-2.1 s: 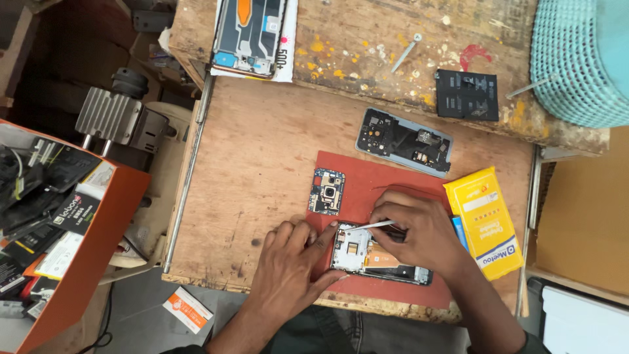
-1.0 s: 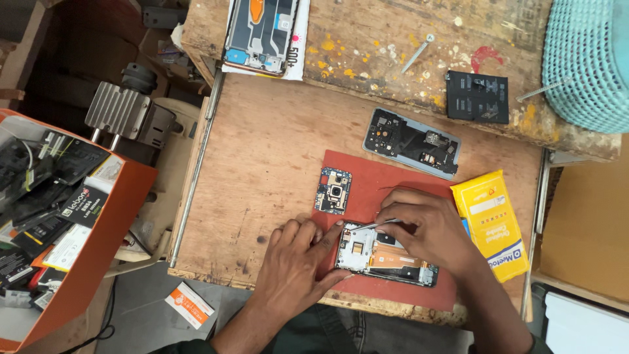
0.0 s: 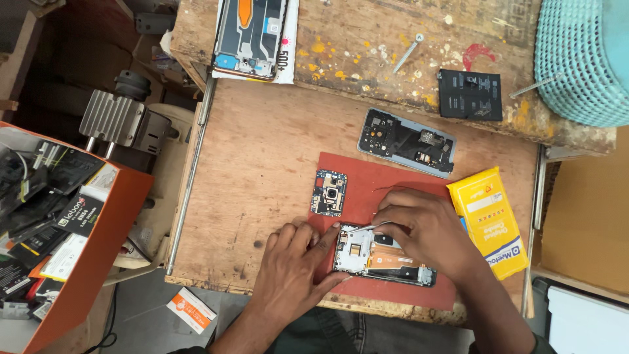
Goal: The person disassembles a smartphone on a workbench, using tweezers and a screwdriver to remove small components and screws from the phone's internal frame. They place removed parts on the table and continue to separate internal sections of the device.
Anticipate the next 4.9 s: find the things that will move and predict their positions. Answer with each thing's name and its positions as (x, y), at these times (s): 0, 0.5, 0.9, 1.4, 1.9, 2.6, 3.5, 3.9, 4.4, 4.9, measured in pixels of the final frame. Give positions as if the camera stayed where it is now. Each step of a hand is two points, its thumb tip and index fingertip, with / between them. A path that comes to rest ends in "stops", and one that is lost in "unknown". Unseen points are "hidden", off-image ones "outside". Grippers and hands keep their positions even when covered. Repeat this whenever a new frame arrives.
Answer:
opened smartphone frame with orange flex cable: (385, 256) (385, 256) (385, 256) (385, 256) (385, 256) (385, 256) (398, 240) (373, 249) (383, 274) (384, 279)
metal tweezers: (375, 225) (377, 227) (377, 228) (383, 227) (381, 249) (380, 254) (429, 260) (430, 259) (434, 265) (445, 269)
left hand: (346, 281)/(336, 227) (345, 280)/(337, 228) (346, 281)/(336, 228) (347, 281)/(335, 228) (345, 280)/(336, 225) (348, 281)/(337, 223) (382, 251)/(388, 184) (321, 190)/(392, 185) (332, 203)/(414, 211) (330, 210)/(413, 220)
right hand: (379, 231)/(380, 224) (380, 233)/(377, 226) (380, 232)/(376, 228) (390, 233)/(390, 223) (381, 254)/(384, 244) (375, 258)/(379, 245) (429, 269)/(431, 261) (432, 273)/(436, 257) (437, 281)/(443, 264) (449, 288)/(456, 268)

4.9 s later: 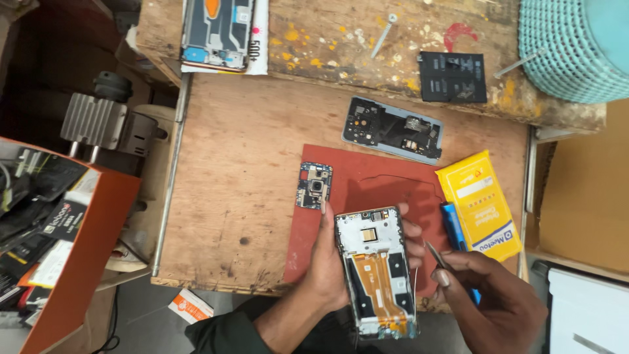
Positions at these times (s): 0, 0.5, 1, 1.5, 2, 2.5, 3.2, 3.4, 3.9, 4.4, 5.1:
opened smartphone frame with orange flex cable: (376, 272) (402, 291) (398, 294) (369, 267) (371, 270) (375, 272) (380, 280) (379, 281) stops
metal tweezers: (439, 259) (427, 298) (445, 299) (403, 259) (383, 260) (387, 258) (400, 246) (398, 250) (395, 252) (404, 248) (420, 239)
left hand: (317, 205)/(404, 211) (360, 241)/(416, 234) (386, 265)/(410, 235) (369, 256)/(383, 208) (373, 259)/(383, 214) (391, 261)/(382, 213) (382, 249)/(384, 217) (382, 255)/(387, 218) (379, 259)/(387, 221) (379, 261)/(390, 224) (384, 266)/(407, 234)
right hand: (444, 279)/(451, 258) (428, 305)/(430, 288) (436, 298)/(441, 291) (401, 265)/(408, 256) (380, 269)/(383, 259) (385, 267)/(385, 261) (400, 258)/(402, 254) (399, 260)/(400, 257) (395, 260)/(399, 259) (402, 256)/(406, 252) (440, 250)/(429, 238)

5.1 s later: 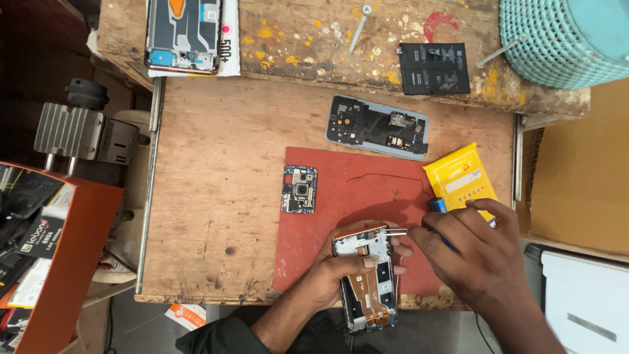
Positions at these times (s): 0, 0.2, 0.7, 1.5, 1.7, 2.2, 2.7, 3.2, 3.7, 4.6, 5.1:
metal tweezers: (407, 231) (406, 233) (408, 232) (407, 233) (408, 232) (410, 235) (409, 233) (411, 239) (411, 239) (413, 243) (414, 245)
left hand: (371, 262)/(394, 226) (372, 262)/(395, 227) (373, 263)/(395, 227) (374, 269)/(400, 233) (375, 268)/(400, 234) (373, 266)/(399, 232) (376, 270)/(402, 235) (382, 267)/(406, 242) (386, 263)/(402, 235) (381, 250)/(405, 240) (379, 257)/(405, 244)
right hand: (427, 241)/(416, 229) (426, 243)/(416, 233) (429, 241)/(416, 235) (432, 245)/(419, 231) (435, 245)/(422, 231) (429, 244)/(420, 236) (437, 248)/(420, 231) (441, 245)/(425, 234) (437, 254)/(425, 240) (439, 258)/(427, 242) (440, 257)/(430, 244)

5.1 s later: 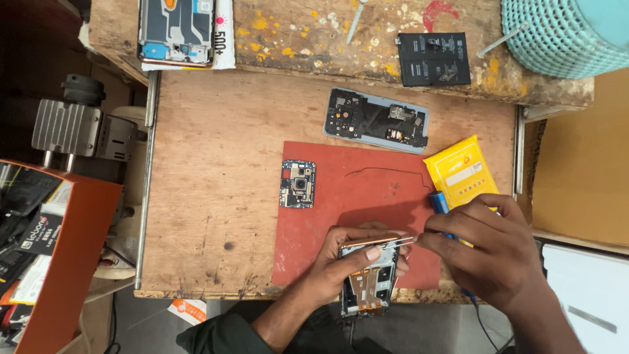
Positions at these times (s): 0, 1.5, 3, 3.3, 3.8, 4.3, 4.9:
metal tweezers: (413, 240) (418, 243) (406, 237) (399, 242) (402, 242) (398, 243) (390, 242)
left hand: (378, 252)/(404, 238) (380, 254)/(401, 237) (377, 261)/(388, 222) (372, 263)/(388, 220) (378, 261)/(387, 220) (376, 261)/(386, 215) (377, 259)/(382, 210)
right hand: (439, 251)/(429, 239) (437, 247)/(429, 242) (373, 237)/(384, 223) (376, 237)/(385, 224) (385, 233)/(392, 225) (383, 235)/(390, 223) (375, 232)/(385, 221)

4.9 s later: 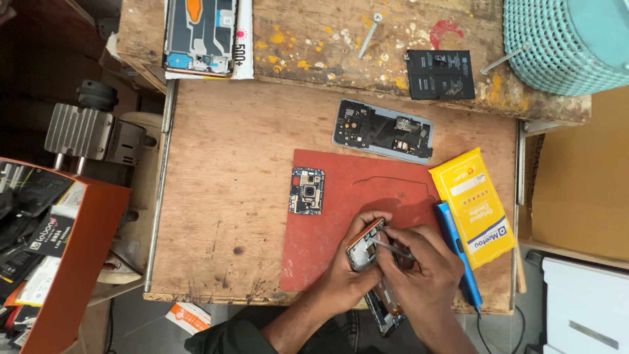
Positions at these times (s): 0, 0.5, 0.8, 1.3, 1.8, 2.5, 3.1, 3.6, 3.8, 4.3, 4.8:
opened smartphone frame with orange flex cable: (375, 275) (374, 275) (375, 276) (378, 276) (380, 277) (348, 262) (340, 258) (341, 259) (338, 259) (339, 258) (343, 261)
metal tweezers: (397, 251) (392, 253) (394, 258) (406, 254) (436, 240) (401, 237) (370, 236) (358, 241) (336, 244) (330, 247) (400, 215)
small square silver phone component: hidden hidden hidden (389, 234) (400, 226) (383, 207) stops
left hand: (383, 268)/(388, 219) (382, 265)/(387, 219) (382, 266)/(388, 219) (383, 266)/(388, 218) (385, 264)/(387, 219) (353, 251)/(338, 204) (332, 261)/(341, 200) (301, 240)/(338, 199) (283, 236)/(336, 201) (285, 235)/(339, 203) (279, 235)/(338, 206)
right hand: (382, 241)/(392, 230) (380, 244)/(391, 231) (383, 244)/(394, 228) (391, 233)/(398, 227) (410, 228)/(405, 225) (405, 231)/(396, 213) (368, 245)/(362, 221) (347, 245)/(351, 227) (326, 247)/(329, 227) (326, 242)/(329, 228) (383, 207)/(384, 194)

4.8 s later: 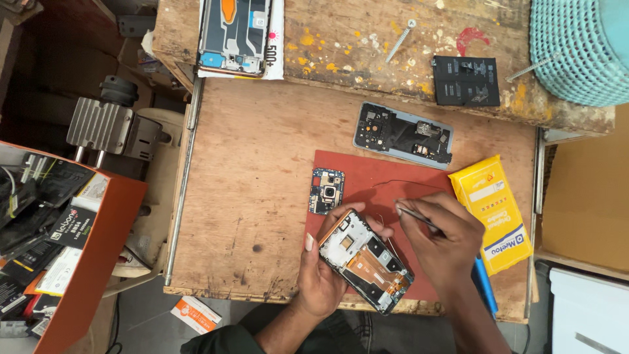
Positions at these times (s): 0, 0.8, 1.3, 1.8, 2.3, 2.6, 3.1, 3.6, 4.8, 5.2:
opened smartphone frame with orange flex cable: (366, 262) (362, 268) (363, 267) (364, 268) (379, 265) (381, 266) (386, 268) stops
metal tweezers: (421, 218) (378, 213) (384, 211) (413, 274) (401, 276) (393, 278) (380, 280) (363, 277) (368, 276) (369, 276)
tiny dark phone component: (397, 204) (380, 203) (369, 202) stops
left hand: (304, 232)/(360, 207) (307, 247)/(361, 219) (308, 246)/(361, 219) (304, 240)/(361, 219) (314, 248)/(318, 220) (302, 280)/(305, 256) (330, 286)/(324, 258) (331, 285)/(330, 264) stops
right hand: (403, 210)/(405, 197) (377, 213)/(371, 198) (383, 209)/(378, 194) (388, 284)/(403, 248) (388, 301)/(414, 244) (397, 308)/(413, 249) (385, 292)/(382, 268) (369, 291)/(363, 270) (371, 286)/(365, 267) (371, 286)/(365, 267)

